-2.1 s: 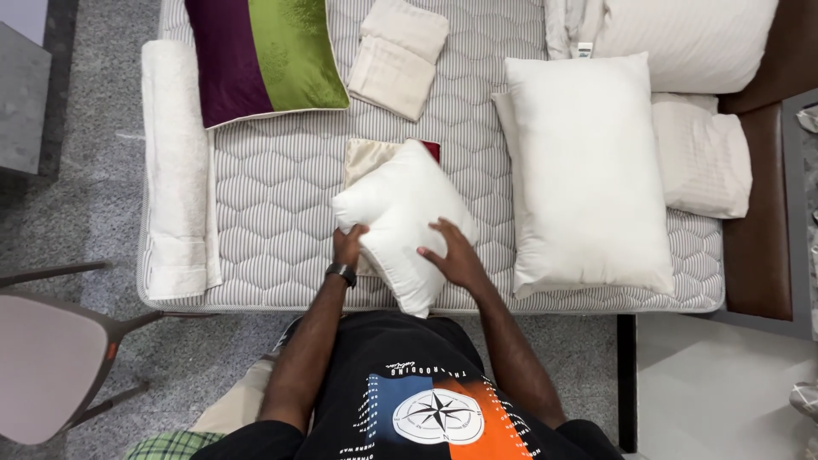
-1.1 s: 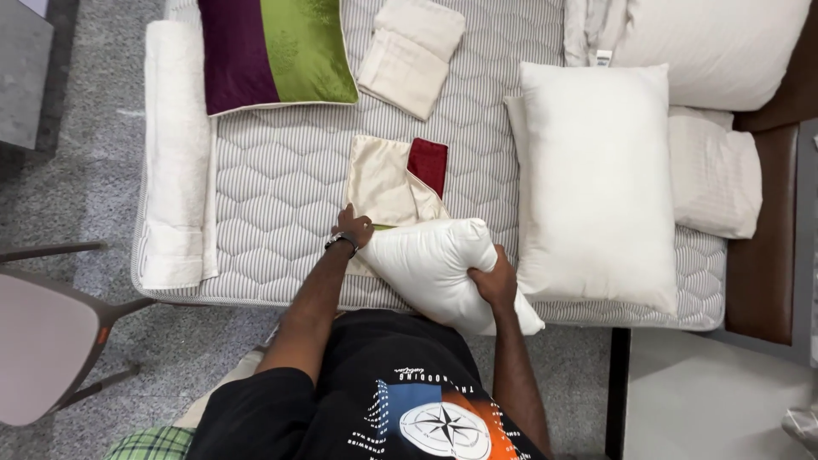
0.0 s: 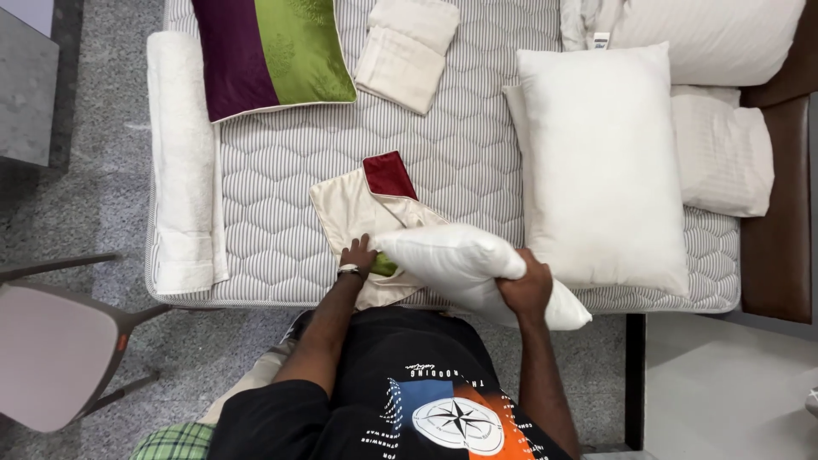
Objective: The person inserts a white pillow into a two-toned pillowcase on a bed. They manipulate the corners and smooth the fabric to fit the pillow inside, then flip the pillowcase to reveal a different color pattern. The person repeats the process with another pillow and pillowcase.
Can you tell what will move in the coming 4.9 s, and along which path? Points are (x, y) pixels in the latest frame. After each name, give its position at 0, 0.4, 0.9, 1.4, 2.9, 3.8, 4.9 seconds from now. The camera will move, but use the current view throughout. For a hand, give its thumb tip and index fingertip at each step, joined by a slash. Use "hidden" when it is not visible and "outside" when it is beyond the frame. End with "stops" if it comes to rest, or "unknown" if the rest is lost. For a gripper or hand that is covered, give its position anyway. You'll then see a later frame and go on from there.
small white pillow: (470, 268) (471, 272) (492, 248) (435, 250) (436, 211) (450, 224) (404, 225)
red and green pillowcase with cream back: (373, 217) (381, 204) (355, 190) (481, 147) (392, 168) (347, 223) (348, 173)
left hand: (375, 257)/(373, 253) (374, 200)/(361, 183) (385, 138)/(375, 131) (477, 167)/(440, 162) (397, 191)/(401, 187) (391, 200)/(381, 189) (353, 196)/(323, 181)
right hand: (479, 271)/(485, 257) (493, 272)/(502, 261) (514, 244)/(528, 242) (456, 214)/(449, 194) (415, 241)/(421, 208) (394, 233)/(399, 207) (471, 209)/(485, 205)

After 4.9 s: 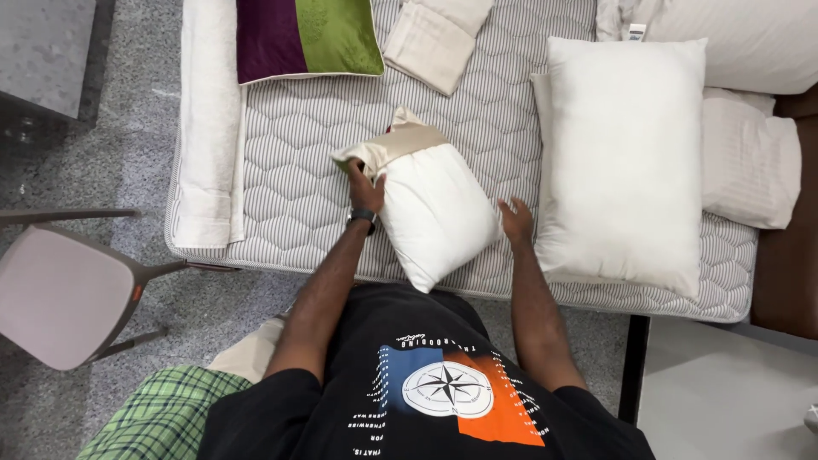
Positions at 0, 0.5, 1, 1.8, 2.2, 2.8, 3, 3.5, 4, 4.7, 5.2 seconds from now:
small white pillow: (432, 208) (432, 206) (428, 210) (425, 199) (410, 219) (415, 227) (410, 225) (383, 234) (398, 251) (411, 243) (436, 217)
red and green pillowcase with cream back: (396, 141) (404, 136) (398, 139) (445, 118) (446, 147) (443, 166) (434, 164) (409, 169) (408, 176) (409, 182) (451, 140)
left hand: (385, 175)/(357, 157) (389, 164)/(382, 154) (379, 179)/(382, 159) (410, 163)/(399, 130) (428, 191)/(418, 151) (419, 166)/(415, 162) (409, 168)/(397, 158) (385, 202)/(368, 167) (364, 211)/(364, 178) (364, 217)/(331, 191) (439, 175)/(421, 127)
right hand: (500, 199)/(513, 197) (491, 218)/(482, 230) (471, 220)/(476, 225) (412, 246)/(430, 222) (431, 213)/(441, 191) (445, 220)/(445, 216) (461, 211)/(455, 204) (452, 211)/(442, 194) (438, 238)/(433, 229) (442, 259)/(439, 269) (445, 217)/(456, 197)

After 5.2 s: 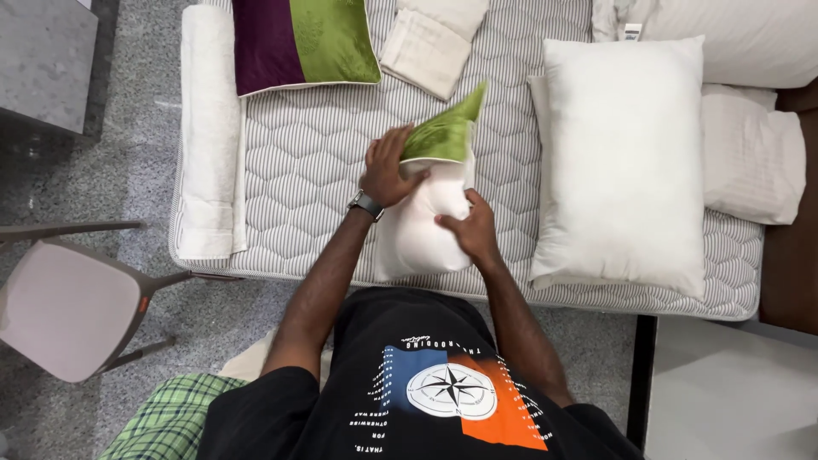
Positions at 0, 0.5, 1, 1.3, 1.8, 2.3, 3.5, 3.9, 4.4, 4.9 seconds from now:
small white pillow: (428, 215) (432, 192) (424, 195) (426, 194) (425, 193) (424, 188) (419, 196) (419, 188) (391, 177) (373, 164)
red and green pillowcase with cream back: (441, 137) (425, 123) (410, 124) (412, 128) (401, 129) (400, 125) (412, 130) (412, 137) (413, 126) (408, 117)
left hand: (431, 173)/(410, 125) (411, 169)/(404, 147) (388, 174)/(385, 159) (401, 182)/(401, 168) (424, 213)/(393, 148) (405, 200)/(392, 148) (400, 188)/(383, 145) (358, 180)/(361, 179) (368, 186)/(329, 165) (391, 187)/(395, 181)
right hand: (437, 215)/(448, 194) (412, 224)/(432, 178) (401, 202)/(407, 156) (407, 182)/(410, 159) (404, 201)/(398, 178) (396, 190)/(406, 168) (434, 175)/(435, 170) (484, 196)/(469, 201) (444, 189)/(451, 181) (438, 179)/(434, 178)

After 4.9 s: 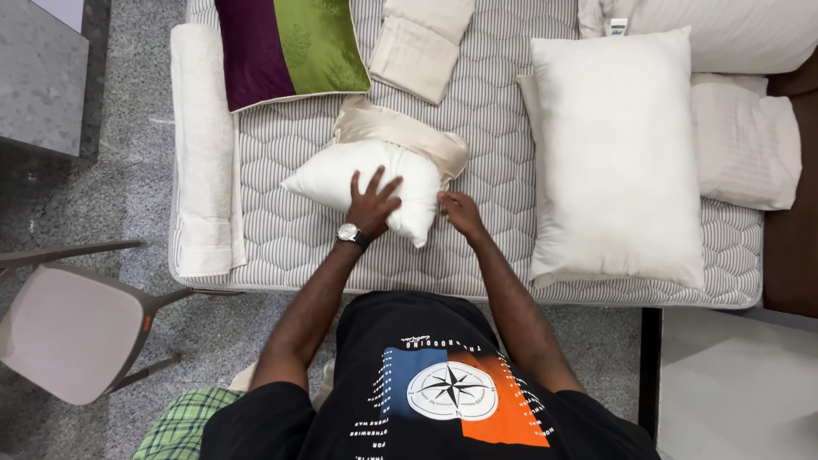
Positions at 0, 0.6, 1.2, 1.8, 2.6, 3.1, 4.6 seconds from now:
small white pillow: (373, 185) (387, 199) (409, 188) (454, 185) (455, 203) (441, 195) (443, 232)
red and green pillowcase with cream back: (406, 137) (408, 146) (434, 142) (495, 144) (493, 155) (448, 150) (429, 194)
left hand: (392, 207)/(395, 201) (417, 226)/(421, 216) (421, 208)/(424, 190) (446, 200)/(423, 154) (471, 210)/(477, 173) (395, 186)/(388, 183) (425, 193)/(415, 192)
right hand: (439, 197)/(435, 196) (443, 175)/(445, 173) (464, 195)/(466, 193) (480, 158)/(535, 129) (488, 183)/(500, 191) (482, 178)/(488, 166) (431, 224)/(445, 207)

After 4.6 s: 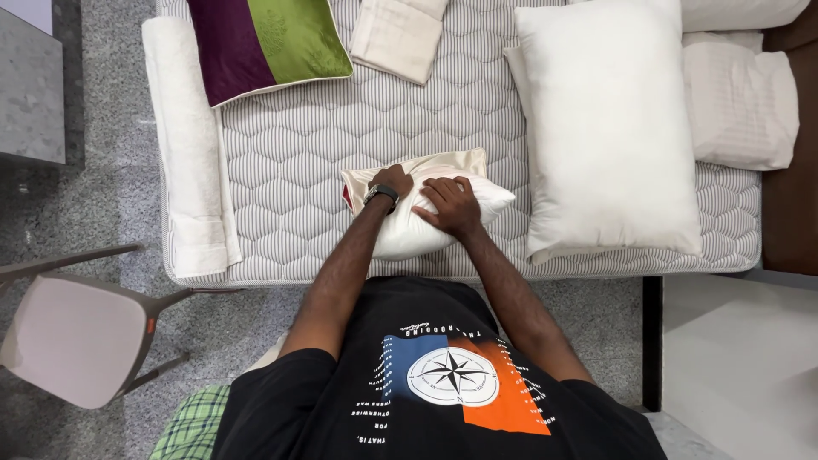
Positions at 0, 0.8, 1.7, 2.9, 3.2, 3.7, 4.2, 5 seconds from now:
small white pillow: (428, 215) (441, 217) (422, 198) (411, 158) (397, 141) (398, 127) (399, 131) (374, 130)
red and green pillowcase with cream back: (412, 176) (412, 182) (412, 128) (367, 117) (358, 121) (362, 112) (363, 125) (345, 129)
left hand: (408, 176)/(399, 176) (423, 178)/(417, 181) (397, 171)/(401, 166) (393, 142)/(369, 136) (371, 168)/(370, 172) (375, 160)/(372, 157) (395, 174)/(385, 179) (378, 175)/(361, 173)
right hand: (414, 208)/(426, 189) (500, 210)/(537, 204) (407, 190)/(404, 165) (404, 235)/(415, 193) (413, 214)/(395, 179) (408, 185)/(401, 159) (397, 178)/(400, 163) (385, 183)/(388, 163)

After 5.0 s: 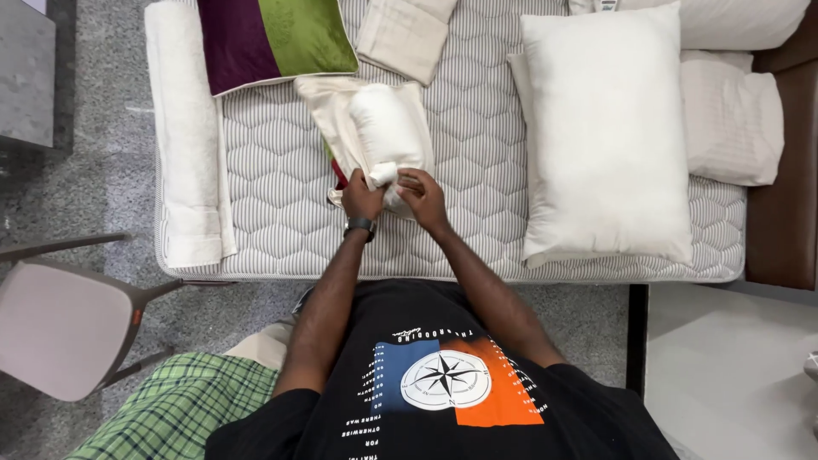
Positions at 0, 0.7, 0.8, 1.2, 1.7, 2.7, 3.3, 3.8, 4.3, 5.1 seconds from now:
small white pillow: (387, 134) (383, 150) (387, 157) (395, 191) (402, 191) (422, 170) (422, 193) (412, 216) (405, 217) (403, 209)
red and green pillowcase with cream back: (358, 132) (372, 151) (378, 154) (395, 176) (405, 170) (428, 150) (424, 167) (408, 188) stops
left hand: (388, 180)/(371, 177) (402, 193)/(392, 195) (397, 195)/(394, 207) (387, 234)/(381, 190) (398, 236)/(392, 200) (403, 201)/(395, 200) (412, 245)/(399, 227) (396, 251)/(396, 208) (388, 236)/(374, 196) (383, 229)/(362, 213)
right hand: (397, 190)/(401, 169) (397, 208)/(398, 201) (400, 214)/(414, 219) (423, 236)/(418, 226) (419, 227)/(423, 214) (430, 210)/(429, 191) (434, 250)/(446, 231) (439, 260)/(443, 241) (439, 276)/(438, 244) (411, 221)/(446, 193)

